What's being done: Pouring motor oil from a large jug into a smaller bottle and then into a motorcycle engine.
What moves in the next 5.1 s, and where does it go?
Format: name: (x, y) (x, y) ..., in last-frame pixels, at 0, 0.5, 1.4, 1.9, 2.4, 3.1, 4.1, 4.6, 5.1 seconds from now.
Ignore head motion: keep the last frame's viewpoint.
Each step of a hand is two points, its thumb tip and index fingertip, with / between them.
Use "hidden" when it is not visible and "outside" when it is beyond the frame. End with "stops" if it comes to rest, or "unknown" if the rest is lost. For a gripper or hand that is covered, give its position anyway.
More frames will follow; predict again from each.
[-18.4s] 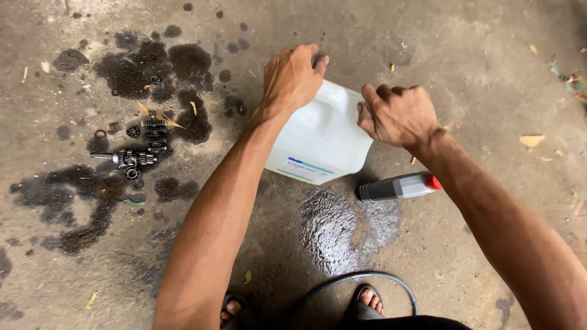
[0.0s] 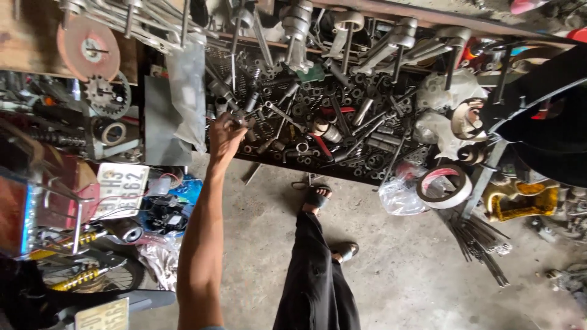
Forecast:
small grey oil bottle with red cap: hidden hidden (387, 248) (373, 204) stops
thin metal nail: (242, 122) (235, 192) (342, 239) (365, 201) (372, 210) (381, 221) (385, 216) (382, 217) (378, 218)
long steel tire lever: (252, 173) (252, 173) (252, 173) (252, 173) (252, 173) (252, 173) (252, 173) (252, 173) (271, 167)
left hand: (245, 125)/(240, 120) (231, 194)/(230, 188) (348, 242)/(348, 238) (365, 207)/(366, 205) (375, 219)/(376, 216) (356, 219)/(358, 217) (328, 205)/(329, 207) (293, 174)/(291, 173) (265, 174)/(264, 173)

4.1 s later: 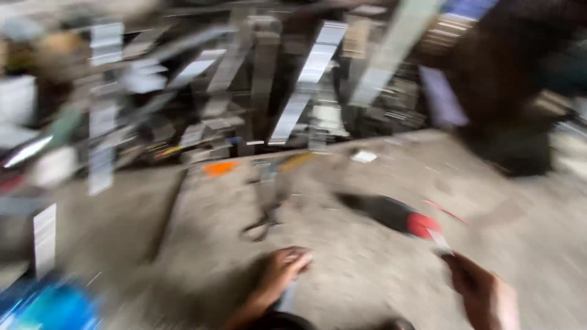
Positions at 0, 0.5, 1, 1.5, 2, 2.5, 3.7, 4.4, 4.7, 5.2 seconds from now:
small grey oil bottle with red cap: (402, 216) (402, 216) (402, 216) (402, 216) (402, 216) (402, 216) (402, 216) (398, 229) stops
thin metal nail: (441, 242) (436, 243) (431, 245) (424, 246) (428, 241) (430, 250) (411, 244) (413, 237) (415, 246) (413, 246)
long steel tire lever: (174, 211) (174, 211) (189, 219) (342, 214) (438, 215) (472, 236) (287, 214) (235, 199) stops
left hand: (309, 257)/(312, 260) (226, 216)/(224, 217) (187, 240)/(186, 241) (312, 248)/(319, 225) (376, 243)/(392, 221) (382, 255)/(409, 242) (271, 238)/(268, 227) (396, 245)/(412, 208) (403, 244)/(412, 211) (403, 247)/(410, 212)

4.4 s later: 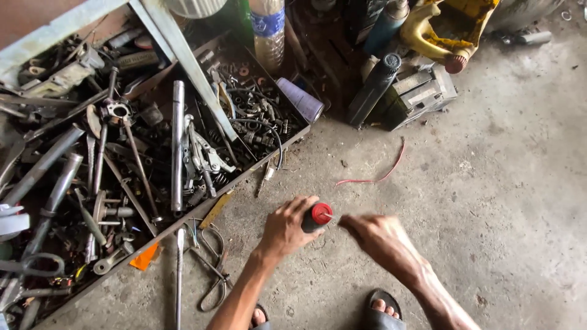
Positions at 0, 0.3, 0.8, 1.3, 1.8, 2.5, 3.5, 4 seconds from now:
thin metal nail: (328, 216) (332, 223) (331, 224) (334, 223) (347, 222) (341, 260) (238, 192) outside
left hand: (322, 231)/(314, 195) (325, 228)/(315, 197) (326, 230)/(314, 198) (325, 229)/(314, 197) (325, 229)/(314, 196) (311, 241)/(299, 206) (293, 228)/(281, 204) unknown
right hand: (341, 227)/(340, 223) (339, 231)/(332, 242) (340, 234)/(333, 242) (342, 227)/(336, 241) (365, 236)/(359, 238) (348, 263)/(342, 255) unknown

